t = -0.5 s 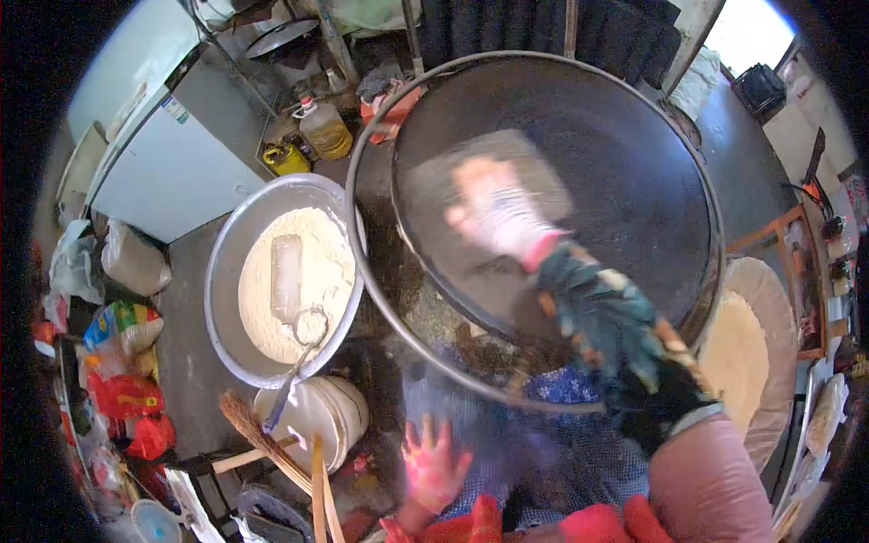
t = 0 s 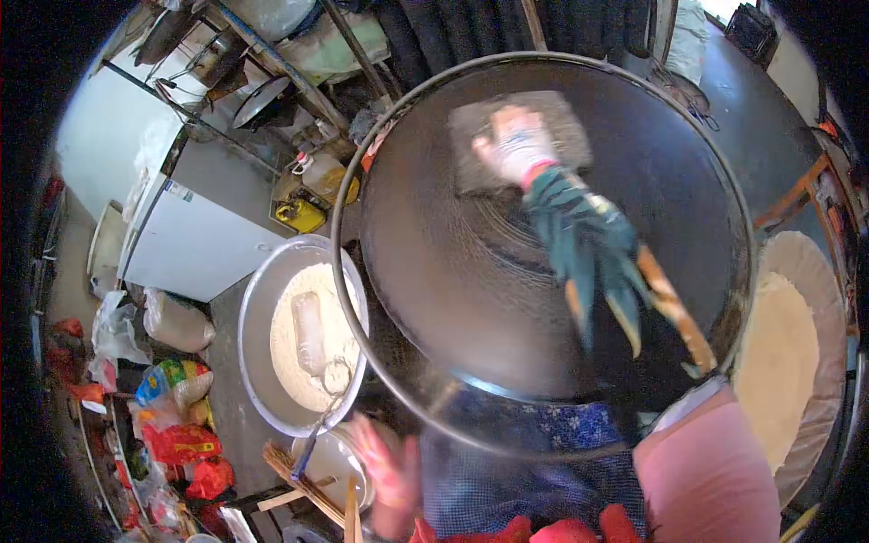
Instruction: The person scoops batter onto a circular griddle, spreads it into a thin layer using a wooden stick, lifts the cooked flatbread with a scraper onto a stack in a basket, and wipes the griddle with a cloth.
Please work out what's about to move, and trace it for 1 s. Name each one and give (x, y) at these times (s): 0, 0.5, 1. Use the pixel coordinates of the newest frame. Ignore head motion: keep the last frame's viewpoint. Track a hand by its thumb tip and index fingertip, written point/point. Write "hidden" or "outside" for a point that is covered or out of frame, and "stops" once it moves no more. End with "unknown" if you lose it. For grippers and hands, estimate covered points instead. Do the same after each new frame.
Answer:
dark grey square wiping cloth: (519, 141) (702, 205) (608, 295)
left hand: (411, 442)/(367, 419) (424, 396)/(413, 396) (546, 489)/(530, 456)
right hand: (485, 139)/(507, 122) (676, 188)/(697, 166) (570, 299)/(596, 250)

